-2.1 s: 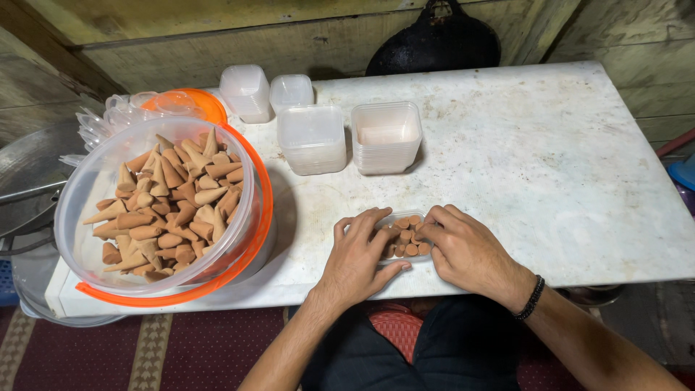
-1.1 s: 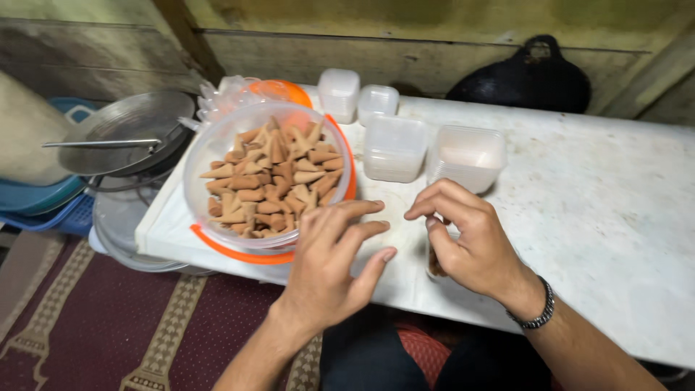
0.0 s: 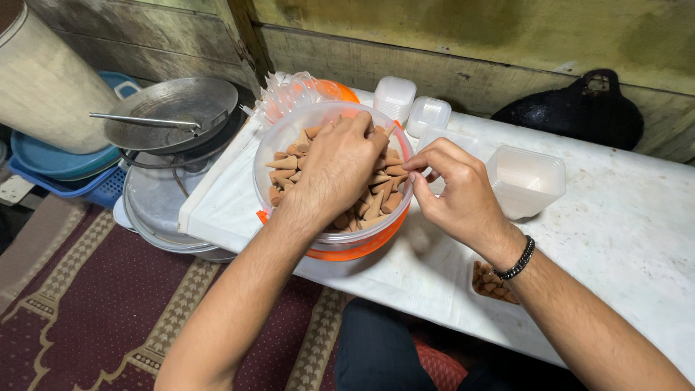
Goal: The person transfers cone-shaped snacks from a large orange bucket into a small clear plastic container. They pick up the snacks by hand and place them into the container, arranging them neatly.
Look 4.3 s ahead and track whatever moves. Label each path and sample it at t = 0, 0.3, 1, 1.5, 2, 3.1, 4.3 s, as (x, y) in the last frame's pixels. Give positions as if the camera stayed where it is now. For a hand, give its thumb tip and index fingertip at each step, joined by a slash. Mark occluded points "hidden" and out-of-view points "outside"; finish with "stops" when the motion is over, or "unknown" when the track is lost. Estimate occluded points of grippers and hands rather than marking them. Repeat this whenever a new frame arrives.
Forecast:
brown cone-shaped snack: hidden (400, 157) (548, 276) (523, 270) hidden (518, 270) hidden
left hand: (381, 162)/(376, 154) (389, 166)/(380, 154) (540, 277)/(538, 238) (519, 296)/(495, 229) (502, 314)/(494, 240) (503, 314)/(495, 240) (366, 171)/(375, 160)
right hand: (416, 173)/(405, 168) (440, 190)/(430, 180) (548, 280)/(540, 267) (530, 272)/(526, 265) (504, 279)/(504, 278) (535, 271)/(529, 267) (414, 129)/(402, 107)

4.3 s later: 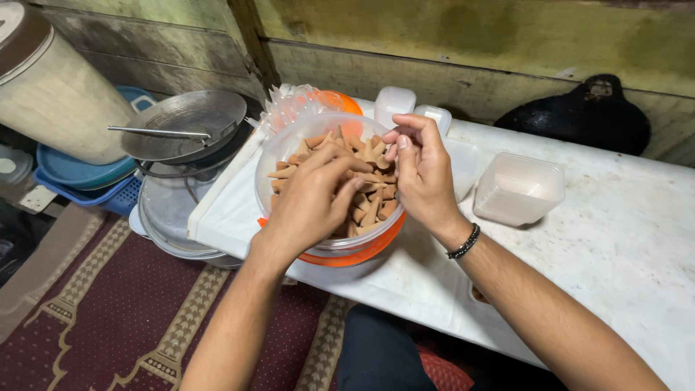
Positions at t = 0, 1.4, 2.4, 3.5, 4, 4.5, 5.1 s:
brown cone-shaped snack: hidden (511, 262) (507, 286) (504, 286) (505, 287) hidden hidden
left hand: (360, 180)/(369, 170) (504, 265)/(503, 261) (498, 321)/(490, 248) (498, 319)/(488, 247) (500, 323)/(491, 249) (498, 291)/(499, 254) (318, 133)/(327, 119)
right hand: (407, 138)/(395, 118) (517, 260)/(496, 253) (514, 298)/(512, 296) (507, 297)/(508, 296) (520, 298)/(520, 296) (517, 223)/(505, 211) (379, 139)/(370, 119)

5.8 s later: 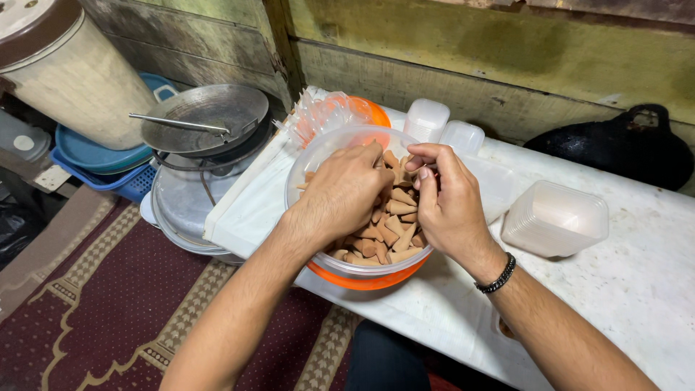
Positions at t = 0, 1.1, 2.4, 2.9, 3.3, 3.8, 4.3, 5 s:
brown cone-shaped snack: hidden hidden (514, 276) (580, 324) (558, 333) (537, 336) stops
left hand: (381, 198)/(380, 189) (376, 230)/(370, 214) (516, 265)/(492, 264) (569, 320)/(564, 315) (524, 311)/(529, 282) (524, 320)/(531, 284) (528, 319)/(532, 284) (529, 324)/(532, 285)
right hand: (427, 167)/(410, 149) (428, 168)/(411, 149) (517, 291)/(513, 268) (593, 337)/(595, 321) (563, 344)/(558, 334) (539, 343)/(538, 338) (543, 343)/(539, 338) (560, 353)/(549, 335)

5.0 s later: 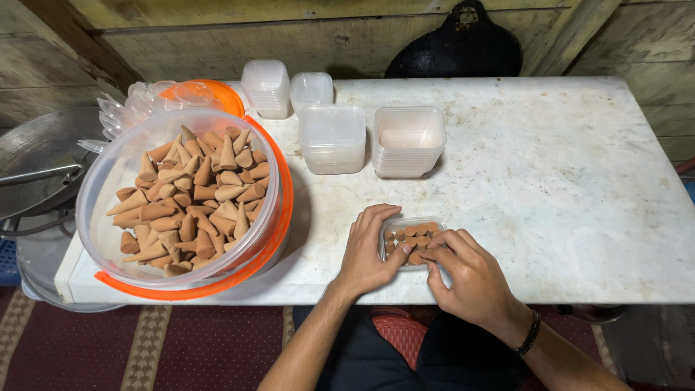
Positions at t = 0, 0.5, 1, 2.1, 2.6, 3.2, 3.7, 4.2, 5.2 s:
left hand: (406, 248)/(400, 211) (406, 246)/(400, 212) (405, 247)/(400, 212) (380, 247)/(382, 222) (148, 243)/(153, 209) (175, 223)/(176, 221) (172, 229)/(172, 221) (354, 246)/(352, 241) (376, 227)/(375, 213)
right hand: (434, 263)/(422, 251) (434, 267)/(423, 262) (433, 267)/(420, 257) (435, 240)/(421, 234) (249, 190)/(228, 191) (209, 160)/(167, 159) (214, 156)/(181, 157) (385, 239)/(375, 220) (409, 239)/(407, 233)

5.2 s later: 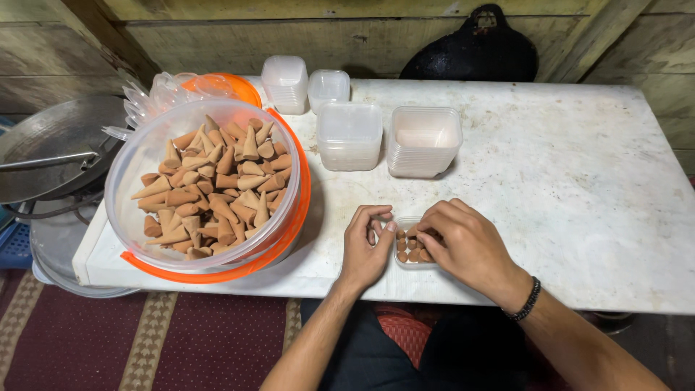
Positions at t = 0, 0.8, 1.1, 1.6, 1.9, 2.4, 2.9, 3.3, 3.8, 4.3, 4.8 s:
left hand: (392, 224)/(391, 210) (397, 229)/(395, 213) (398, 232)/(396, 214) (399, 232)/(398, 214) (399, 230)/(397, 213) (297, 252)/(293, 226) (114, 157)/(131, 142) (167, 142)/(171, 142) (175, 122)/(187, 122) (174, 175)/(173, 173) (186, 149)/(180, 142)
right hand: (424, 237)/(423, 231) (420, 242)/(419, 238) (433, 244)/(420, 235) (451, 239)/(431, 231) (449, 242)/(429, 233) (348, 187)/(323, 188) (258, 144)/(215, 137) (270, 146)/(226, 141) stops

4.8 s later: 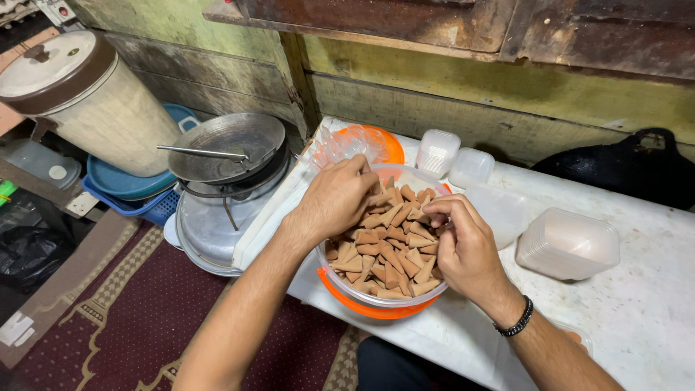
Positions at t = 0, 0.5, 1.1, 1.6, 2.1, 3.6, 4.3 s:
brown cone-shaped snack: hidden hidden hidden hidden (485, 274) (532, 334) (536, 340)
left hand: (372, 200)/(369, 193) (367, 201)/(365, 198) (373, 211)/(364, 197) (368, 201)/(359, 196) (474, 279)/(458, 272) (526, 317)/(534, 306) (526, 320)/(536, 310)
right hand: (454, 225)/(426, 213) (454, 226)/(426, 214) (457, 226)/(427, 213) (454, 226)/(428, 214) (493, 288)/(496, 270) (534, 352)/(535, 349) (536, 347)/(536, 344)

